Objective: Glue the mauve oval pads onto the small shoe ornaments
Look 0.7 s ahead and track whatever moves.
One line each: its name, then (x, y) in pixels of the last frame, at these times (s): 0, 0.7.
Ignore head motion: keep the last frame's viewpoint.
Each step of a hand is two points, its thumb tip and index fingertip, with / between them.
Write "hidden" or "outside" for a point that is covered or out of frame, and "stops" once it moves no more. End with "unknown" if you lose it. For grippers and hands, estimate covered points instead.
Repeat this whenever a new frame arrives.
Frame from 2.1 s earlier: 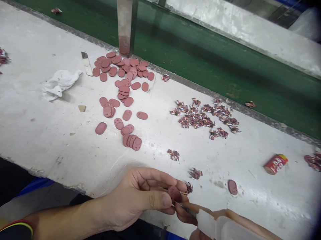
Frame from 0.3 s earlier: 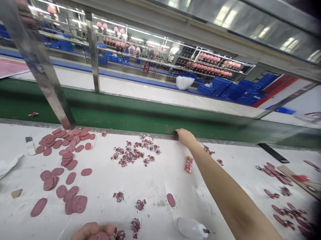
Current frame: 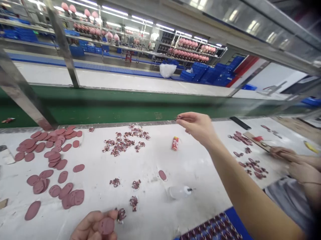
small maroon and metal shoe ornament: (179, 118) outside
right hand: (176, 121)/(177, 119) outside/(138, 232)

